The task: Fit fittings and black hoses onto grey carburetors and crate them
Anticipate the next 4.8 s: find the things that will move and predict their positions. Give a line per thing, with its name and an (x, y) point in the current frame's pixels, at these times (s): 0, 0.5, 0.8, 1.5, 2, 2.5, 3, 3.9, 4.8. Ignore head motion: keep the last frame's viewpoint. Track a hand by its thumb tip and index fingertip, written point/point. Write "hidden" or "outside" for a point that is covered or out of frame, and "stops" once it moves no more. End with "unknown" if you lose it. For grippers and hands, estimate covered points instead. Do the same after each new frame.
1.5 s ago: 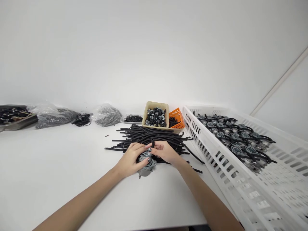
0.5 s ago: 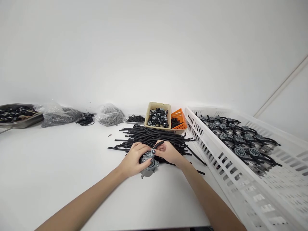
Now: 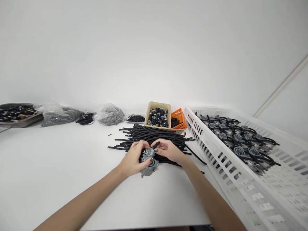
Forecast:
left hand: (149, 158)/(149, 149) (149, 158)/(149, 145) (149, 159)/(149, 144) (148, 160)/(148, 141) (150, 160)/(149, 141) (151, 161)/(149, 141) (151, 163)/(151, 142) (151, 163)/(152, 144) (150, 163)/(152, 147)
right hand: (153, 152)/(154, 150) (153, 154)/(150, 152) (153, 153)/(153, 150) (150, 155)/(148, 153) (158, 140)/(155, 141) (160, 139)/(169, 149) (161, 142)/(162, 146) (153, 146)/(157, 149) (153, 154)/(150, 153)

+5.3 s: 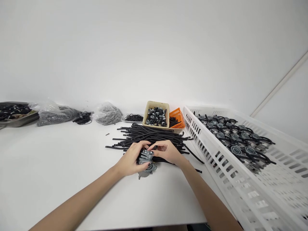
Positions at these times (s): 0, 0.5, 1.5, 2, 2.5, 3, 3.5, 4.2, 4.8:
grey carburetor: (146, 163) (150, 165) (149, 159) (151, 162) (152, 163) (151, 162) (146, 154) (136, 142) (135, 143)
black rubber hose: hidden hidden hidden hidden (191, 124) (199, 119) (215, 151) (173, 155) (170, 156)
black elbow cap fitting: (154, 149) (154, 150) (154, 139) (157, 144) (158, 146) (156, 145) (148, 134) (131, 126) (131, 126)
left hand: (148, 162)/(150, 146) (149, 164)/(152, 145) (146, 155)/(150, 146) (150, 161)/(153, 150) (150, 163)/(153, 151) (150, 161)/(152, 150) (143, 150)/(145, 141) (134, 136)/(131, 134) (135, 137)/(131, 134)
right hand: (149, 154)/(147, 152) (150, 156)/(149, 156) (161, 140)/(157, 135) (164, 137)/(161, 137) (208, 131)/(211, 132) (178, 127)/(185, 124) (177, 127)/(181, 134) (147, 146)/(151, 157) (144, 148)/(151, 159)

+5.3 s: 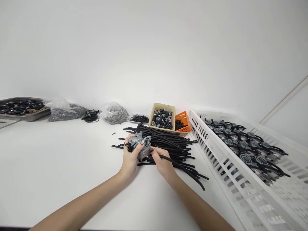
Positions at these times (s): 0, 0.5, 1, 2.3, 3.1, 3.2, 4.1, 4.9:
grey carburetor: (142, 146) (142, 146) (139, 142) (145, 150) (146, 159) (146, 159) (144, 144) (140, 142)
black rubber hose: (180, 165) (181, 167) (176, 157) (150, 160) (148, 174) (148, 174) (146, 153) (147, 144)
black elbow cap fitting: (139, 128) (139, 128) (134, 123) (146, 129) (150, 137) (150, 137) (145, 125) (142, 125)
left hand: (143, 141)/(136, 137) (145, 141)/(136, 137) (137, 134)/(136, 135) (136, 134)/(147, 139) (141, 140)/(151, 147) (141, 140)/(151, 147) (144, 140)/(141, 133) (144, 140)/(136, 132)
right hand: (150, 149)/(143, 151) (150, 150)/(144, 155) (150, 150)/(150, 153) (151, 152)/(155, 146) (150, 167)/(153, 134) (150, 167)/(153, 134) (157, 142)/(159, 138) (150, 150)/(149, 150)

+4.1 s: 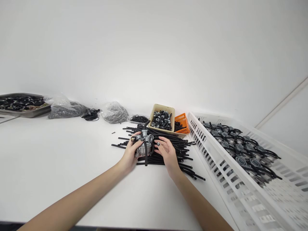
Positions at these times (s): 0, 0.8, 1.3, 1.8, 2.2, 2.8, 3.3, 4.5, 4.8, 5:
black rubber hose: (146, 153) (147, 144) (148, 144) (147, 146) (148, 147) (149, 149) (148, 149) (147, 154) stops
black elbow cap fitting: (146, 125) (143, 125) (144, 125) (143, 126) (147, 126) (151, 128) (149, 127) (148, 129) (147, 134) (148, 138)
right hand: (157, 143)/(158, 138) (150, 150)/(149, 150) (153, 149)/(151, 151) (150, 150)/(151, 150) (152, 150)/(154, 148) (151, 149)/(154, 138) (150, 150)/(155, 138) (154, 149)/(157, 138) (143, 161)/(152, 136) (143, 161)/(151, 140)

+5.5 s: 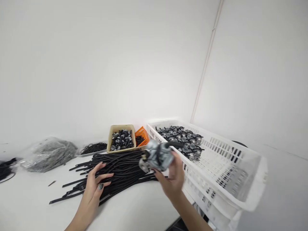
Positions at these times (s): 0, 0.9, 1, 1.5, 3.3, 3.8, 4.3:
grey carburetor: (157, 157) (202, 143) (200, 144) (198, 144) hidden (202, 147) (202, 147)
left hand: (101, 177)/(101, 163) (108, 181)/(108, 169) (109, 180)/(108, 169) (114, 180)/(114, 173) (118, 184)/(120, 181) (117, 185)/(120, 183) (119, 186)/(121, 184)
right hand: (155, 169)/(168, 150) (209, 147)/(201, 138) (207, 149)/(197, 140) (201, 148)/(194, 140) unknown

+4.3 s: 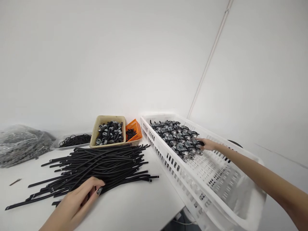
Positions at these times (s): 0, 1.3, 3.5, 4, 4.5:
grey carburetor: (197, 144) (192, 141) (191, 140) (196, 145) (196, 145)
left hand: (99, 190)/(103, 186) (98, 189)/(101, 184) (98, 190)/(98, 187) (98, 189)/(98, 190) (96, 191)/(98, 195)
right hand: (201, 148)/(194, 139) (194, 143)/(191, 137) (196, 142)/(194, 136) (199, 119)/(197, 116) outside

